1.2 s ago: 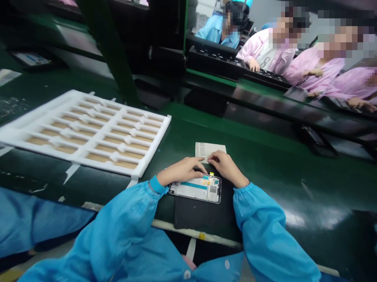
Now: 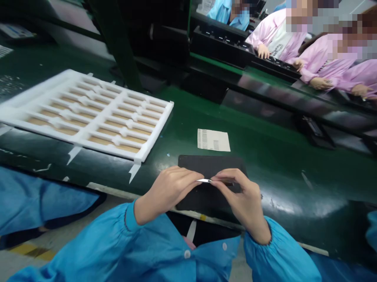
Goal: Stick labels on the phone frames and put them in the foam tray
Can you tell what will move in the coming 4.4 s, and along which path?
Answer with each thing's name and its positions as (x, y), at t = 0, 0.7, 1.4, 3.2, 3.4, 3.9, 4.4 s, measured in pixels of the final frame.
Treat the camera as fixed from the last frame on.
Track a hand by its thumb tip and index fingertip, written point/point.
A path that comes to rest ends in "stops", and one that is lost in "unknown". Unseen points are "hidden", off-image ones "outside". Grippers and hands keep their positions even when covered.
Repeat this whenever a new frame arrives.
phone frame with yellow tab: (204, 181) (203, 185) (162, 157) (77, 95) stops
phone frame with yellow tab: hidden hidden hidden (298, 169) (299, 168) (231, 178) (213, 164)
shallow black tray: hidden hidden hidden (304, 182) (304, 182) (304, 182) (299, 165)
left hand: (200, 181)/(203, 179) (199, 184)/(203, 183) (148, 153)/(156, 151) (209, 205)/(218, 197) (208, 201)/(219, 195) (235, 178)/(232, 169) (219, 156)/(221, 153)
right hand: (216, 180)/(218, 178) (212, 190)/(208, 179) (242, 175)/(240, 172) (292, 172)/(300, 174) (290, 171)/(306, 172) (240, 195)/(257, 174) (288, 176)/(291, 175)

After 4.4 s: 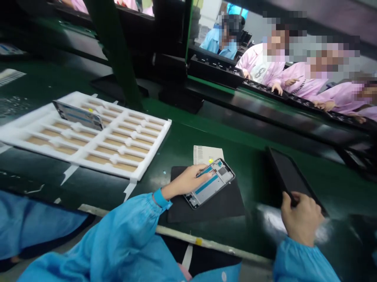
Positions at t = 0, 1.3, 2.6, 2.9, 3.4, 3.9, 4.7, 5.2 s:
phone frame with yellow tab: (209, 183) (204, 195) (213, 202) (215, 199) (218, 198) (219, 200) (194, 188) (196, 187)
shallow black tray: (293, 182) (224, 122) stops
left hand: (215, 174)/(217, 170) (211, 185)/(207, 184) (207, 196)/(209, 197) (217, 202)/(218, 199) (218, 195)/(215, 193) (213, 203)/(218, 201) (202, 177)/(207, 177) (202, 177)/(208, 176)
right hand: (283, 193)/(287, 192) (213, 154)/(212, 156) (231, 205)/(230, 202) (222, 202)/(223, 202) (228, 200)/(227, 200) (232, 208)/(220, 203) (209, 163)/(209, 166) (226, 158)/(228, 159)

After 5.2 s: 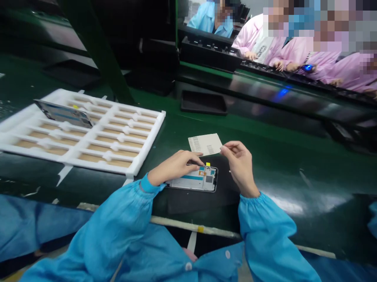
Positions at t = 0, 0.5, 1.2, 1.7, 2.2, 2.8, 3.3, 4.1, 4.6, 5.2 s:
phone frame with yellow tab: (193, 178) (201, 187) (195, 195) (197, 194) (198, 195) (88, 151) (44, 125) (52, 122) stops
phone frame with yellow tab: hidden hidden hidden hidden hidden hidden hidden (297, 169) (275, 166) (217, 172)
shallow black tray: hidden hidden hidden hidden hidden hidden hidden (307, 183) (307, 183) (303, 171)
left hand: (199, 168)/(206, 166) (192, 189)/(198, 183) (190, 196)/(196, 194) (190, 196)/(196, 194) (190, 197)/(196, 195) (63, 147)/(71, 142) (30, 120)/(30, 119) (173, 174)/(183, 167) (250, 202)/(245, 176) (219, 167)/(216, 169)
right hand: (222, 146)/(225, 147) (215, 190)/(214, 188) (206, 197)/(199, 191) (206, 202)/(197, 192) (205, 203)/(196, 197) (231, 181)/(222, 176) (228, 181)/(217, 181) (292, 174)/(304, 173) (275, 185)/(291, 184) (288, 175)/(291, 174)

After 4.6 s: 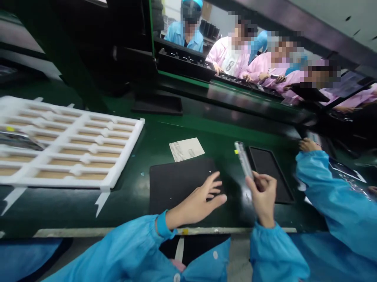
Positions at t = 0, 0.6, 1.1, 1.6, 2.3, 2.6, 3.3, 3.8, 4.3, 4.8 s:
phone frame with yellow tab: (245, 163) (196, 174) (194, 179) (193, 184) (191, 184) (191, 185) (198, 194) (197, 189) (202, 190) (203, 191)
shallow black tray: (271, 174) (267, 165) (208, 121) (207, 114) stops
left hand: (225, 197)/(221, 175) (197, 169)/(195, 172) (195, 174)/(194, 171) (195, 177)/(191, 176) (195, 177)/(191, 177) (196, 180)/(194, 176) (197, 196)/(201, 188) (195, 193)/(197, 192) (202, 187)/(201, 186) (203, 192)/(200, 192)
right hand: (246, 179)/(258, 177) (257, 170)/(260, 169) (217, 137)/(214, 133) (198, 148)/(196, 147) (196, 147)/(198, 149) (211, 156)/(213, 154) (202, 193)/(201, 189) (203, 192)/(204, 189) (212, 186)/(209, 186) (215, 194)/(206, 192)

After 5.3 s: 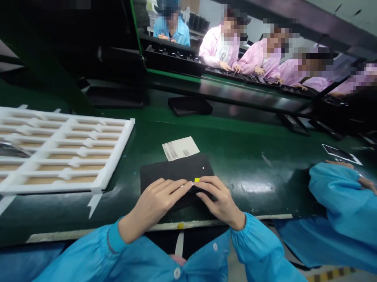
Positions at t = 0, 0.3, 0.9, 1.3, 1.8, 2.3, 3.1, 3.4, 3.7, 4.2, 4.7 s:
phone frame with yellow tab: (191, 185) (172, 192) (170, 189) (168, 189) (167, 188) (177, 183) (175, 194) (175, 194) (176, 194) (140, 199) outside
white label sheet: (181, 148) (181, 148) (172, 149) (175, 148) stops
left hand: (177, 189)/(191, 184) (176, 179)/(182, 177) (168, 175)/(174, 172) (168, 174)/(174, 173) (169, 174)/(175, 173) (168, 180)/(178, 178) (160, 200)/(165, 195) (158, 200)/(165, 196) (159, 200)/(165, 197) (116, 200)/(128, 196) outside
right hand: (200, 193)/(193, 184) (205, 165)/(202, 162) (173, 145)/(172, 147) (163, 142)/(161, 145) (169, 128)/(169, 131) (187, 167)/(190, 165) (178, 195)/(174, 197) (174, 198)/(168, 194) (183, 201)/(171, 195) (204, 187)/(198, 179) (204, 181)/(196, 182)

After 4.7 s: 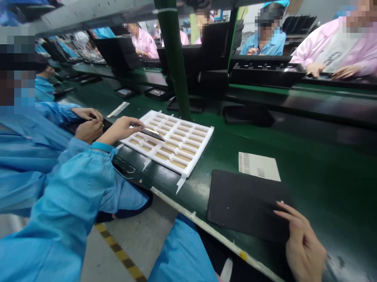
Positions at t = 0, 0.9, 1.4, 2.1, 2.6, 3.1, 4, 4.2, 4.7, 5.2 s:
phone frame with yellow tab: hidden outside outside (268, 172) (260, 190) (256, 193) (252, 200) (248, 200) (249, 200) (253, 201)
shallow black tray: hidden outside outside outside outside (282, 130) (267, 120) stops
white label sheet: (259, 166) (259, 166) (259, 166) (259, 166) (259, 166) (259, 166) (252, 160) (253, 160) (250, 160) (256, 163)
left hand: (148, 128)/(144, 127) (214, 165)/(221, 159) (279, 214)/(289, 219) (274, 171)/(271, 169) (260, 181)/(260, 182) (259, 187)/(255, 187) (260, 195)/(254, 193) stops
right hand: (293, 219)/(275, 213) outside outside (325, 208)/(342, 197) outside (299, 148)/(293, 146) (250, 152)/(247, 154) (246, 148)/(243, 151) (247, 149)/(245, 152) (263, 167)/(263, 170)

